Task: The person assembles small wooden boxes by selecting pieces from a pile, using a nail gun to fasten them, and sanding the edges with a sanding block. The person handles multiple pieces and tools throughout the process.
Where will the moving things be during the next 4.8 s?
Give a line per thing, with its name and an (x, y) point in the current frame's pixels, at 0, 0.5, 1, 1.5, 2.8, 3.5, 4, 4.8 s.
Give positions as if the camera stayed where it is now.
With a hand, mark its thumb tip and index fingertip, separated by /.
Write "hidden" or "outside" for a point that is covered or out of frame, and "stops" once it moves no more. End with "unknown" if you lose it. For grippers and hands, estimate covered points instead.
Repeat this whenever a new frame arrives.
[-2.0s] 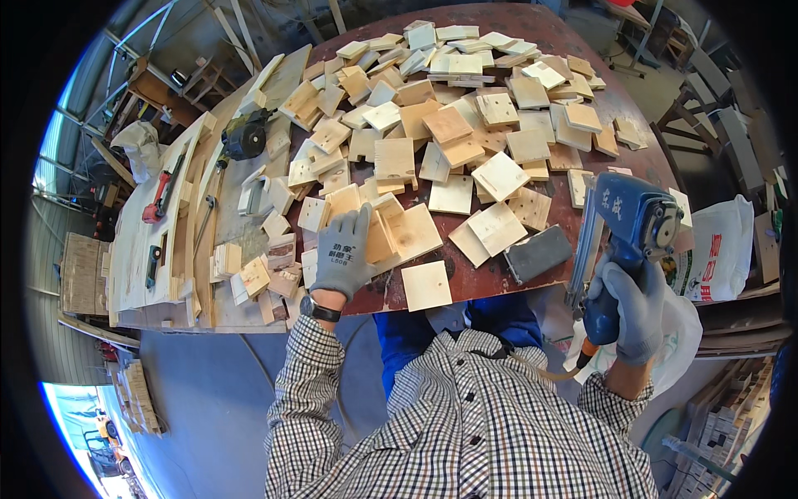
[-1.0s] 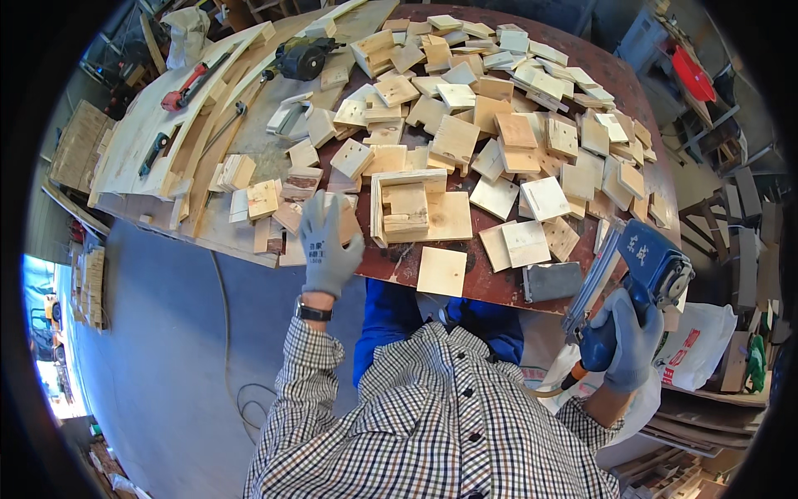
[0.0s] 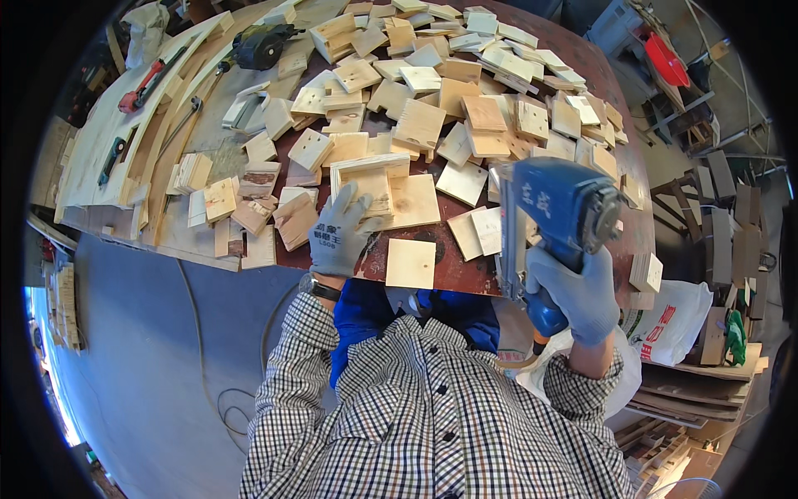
blue pneumatic nail gun: (556, 231) (440, 167) (417, 162) (419, 160) (394, 193) (395, 194) (504, 229) (525, 243)
reddish-brown wood square: (297, 222) (297, 222) (297, 222) (297, 222) (297, 222) (297, 222) (299, 222) (371, 183)
left hand: (374, 221)/(365, 195) (384, 221)/(372, 198) (386, 225)/(373, 203) (387, 221)/(327, 186) (383, 220)/(335, 186) (387, 222)/(338, 186) (315, 244)/(295, 199) (364, 215)/(356, 169)
right hand: (529, 256)/(532, 248) (428, 184)/(439, 182) (408, 183)/(417, 173) (413, 177)/(423, 181) (387, 216)/(398, 216) (386, 213)/(393, 209) (491, 256)/(492, 243) (510, 272)/(505, 257)

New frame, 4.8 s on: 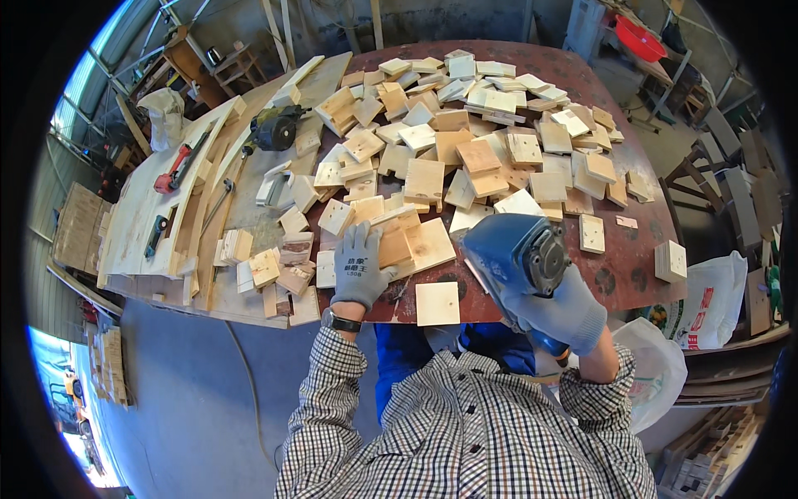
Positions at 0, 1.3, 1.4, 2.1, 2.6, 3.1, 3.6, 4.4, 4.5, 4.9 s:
blue pneumatic nail gun: (517, 264) (480, 248) (473, 241) (410, 209) (409, 204) (406, 211) (391, 234) (636, 250) (650, 262) (653, 272)
left hand: (392, 268)/(377, 229) (405, 263)/(385, 239) (405, 263)/(385, 239) (410, 264)/(389, 239) (408, 268)/(356, 235) (407, 268)/(356, 235) (405, 265)/(357, 233) (409, 269)/(355, 239) (409, 271)/(356, 239) (405, 280)/(372, 241)
right hand: (506, 292)/(504, 280) (484, 278)/(485, 263) (481, 274)/(482, 259) (419, 224)/(431, 228) (423, 229)/(429, 221) (413, 235)/(424, 232) (402, 256)/(409, 249) (641, 247)/(639, 240) (650, 261)/(648, 257) (642, 278)/(654, 270)

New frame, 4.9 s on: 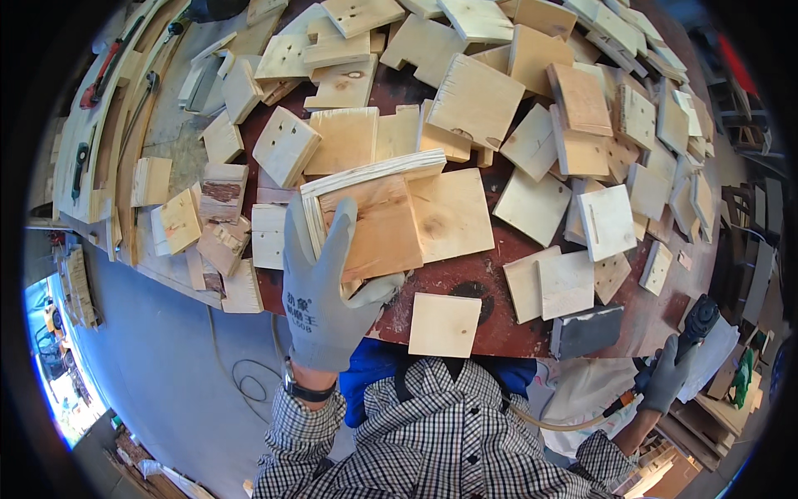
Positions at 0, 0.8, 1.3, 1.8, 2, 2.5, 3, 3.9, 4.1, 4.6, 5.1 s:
blue pneumatic nail gun: (683, 339) (674, 302) (654, 271) (661, 268) (666, 248) (666, 251) (669, 265) stops
dark gray sanding block: (587, 332) (587, 332) (587, 332) (587, 332) (587, 332) (587, 332) (587, 332) (571, 387) (537, 417) (486, 399) (549, 356)
reddish-brown wood square: (372, 228) (376, 233) (378, 214) (385, 180) (378, 200) (341, 327) hidden hidden hidden hidden hidden
layered block of wood squares: (374, 235) (374, 235) (374, 235) (374, 235) (394, 221) (402, 354) (337, 400) (443, 392) (458, 392) (435, 411) (427, 429)
left hand: (398, 278)/(348, 206) (400, 274)/(388, 201) (385, 240)/(369, 173) (376, 232)/(400, 188) (385, 236)/(401, 205) (423, 340)/(331, 279) (277, 409)/(323, 332) (360, 373)/(456, 324) (426, 391)/(452, 324) (409, 389)/(436, 344) (363, 404)/(410, 356)
right hand: (672, 338)/(683, 330) (661, 308)/(679, 300) (635, 277)/(666, 277) (643, 261)/(673, 260) (656, 240)/(676, 242) (661, 255)/(687, 251) (627, 313)/(646, 296) (530, 434)/(569, 355) (497, 446)/(561, 383) (471, 429)/(504, 367) (526, 386)/(558, 307)

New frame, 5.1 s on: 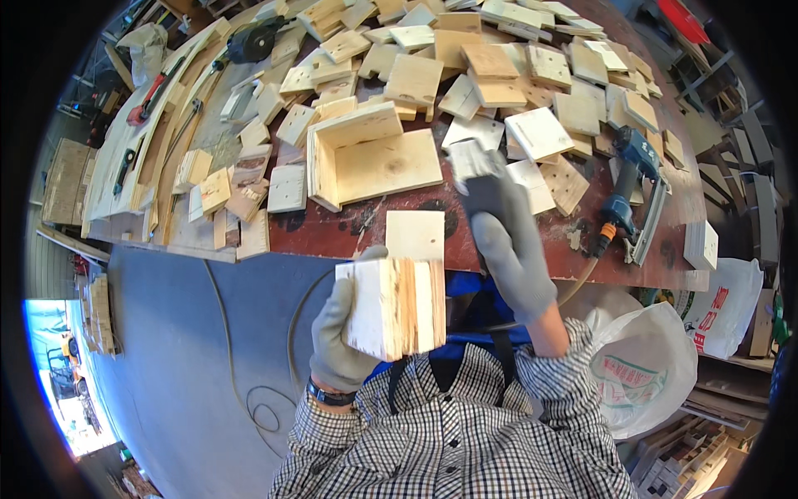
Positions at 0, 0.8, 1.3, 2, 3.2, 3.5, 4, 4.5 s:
dark gray sanding block: (480, 185) (391, 306) (394, 272) (429, 268) (375, 281) (417, 238) (370, 263) (442, 212)
layered block of wood squares: (393, 307) (363, 281) (379, 301) (392, 318) (325, 317) (346, 302) (353, 326) (410, 314)
left hand: (333, 279)/(381, 248) (333, 272)/(375, 247) (324, 277)/(379, 246) (381, 348)/(344, 245) (401, 324)/(302, 259) (390, 321)/(310, 255) (390, 322)/(317, 265) (385, 324)/(342, 299)
right hand: (476, 227)/(487, 165) (402, 359)/(401, 276) (409, 322)/(409, 245) (442, 322)/(446, 231) (383, 335)/(377, 256) (424, 291)/(431, 209) (383, 319)/(388, 238) (438, 245)/(464, 190)

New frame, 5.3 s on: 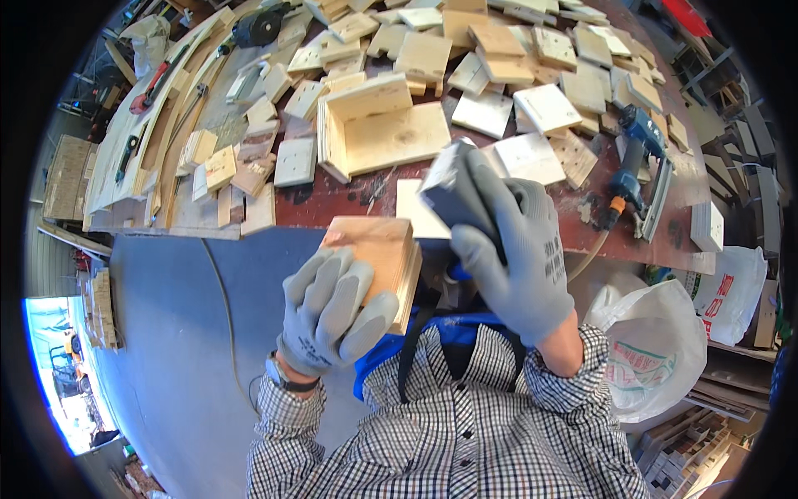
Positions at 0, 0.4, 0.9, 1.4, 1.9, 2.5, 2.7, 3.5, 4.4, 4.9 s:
dark gray sanding block: (458, 193) (443, 200) (442, 223) (405, 251) (417, 262) (412, 219) (454, 169) (410, 284) (457, 165) (421, 201)
reddish-brown wood square: (368, 256) (354, 237) (339, 219) (347, 215) hidden hidden hidden hidden hidden hidden
layered block of wood squares: (372, 271) (373, 268) (353, 249) (355, 246) (354, 257) (360, 262) (367, 265) (332, 237) (403, 239) (401, 283)
left hand: (378, 304)/(390, 300) (396, 297)/(342, 258) (389, 279)/(305, 223) (402, 277)/(300, 220) (314, 249)/(350, 220) (303, 257)/(354, 221) (301, 260)/(351, 229) (296, 259)/(343, 221) (382, 267)/(393, 227) (349, 262)/(397, 246)
right hand: (458, 237)/(479, 159) (446, 255)/(466, 168) (449, 280)/(471, 198) (413, 309)/(438, 227) (427, 326)/(436, 237) (427, 276)/(432, 190) (463, 210)/(468, 134) (441, 344)/(428, 249) (461, 213)/(484, 143) (433, 251)/(439, 184)

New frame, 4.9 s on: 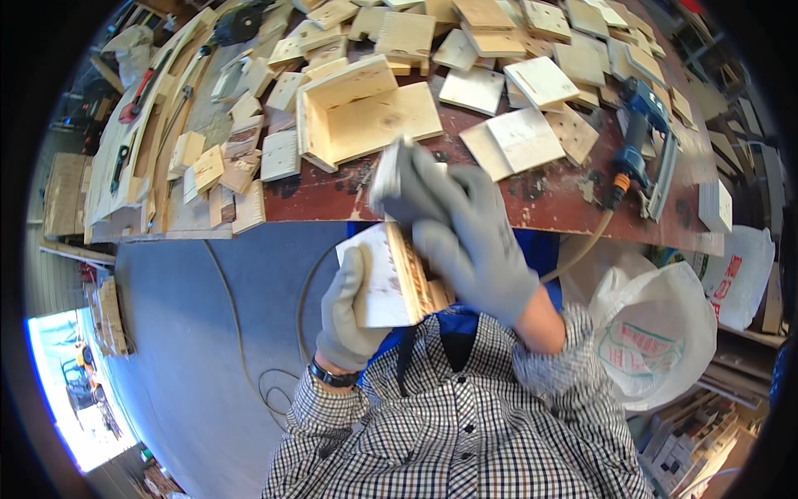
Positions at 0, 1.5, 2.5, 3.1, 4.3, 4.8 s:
dark gray sanding block: (407, 187) (436, 146) (434, 195) (400, 218) (474, 277) (433, 281)
reddish-brown wood square: hidden (371, 259) (392, 238) hidden hidden hidden
layered block of wood squares: (393, 274) (342, 261) (360, 247) (365, 263) (384, 257) (364, 235)
left hand: (337, 255)/(387, 235) (326, 244)/(403, 222) (302, 248)/(359, 217) (321, 257)/(344, 224) (422, 293)/(337, 225) (382, 254)/(315, 211)
right hand: (422, 240)/(425, 168) (441, 181)/(448, 118) (433, 239)/(451, 175) (421, 278)/(423, 189) (494, 333)/(493, 254) (472, 326)/(463, 242)

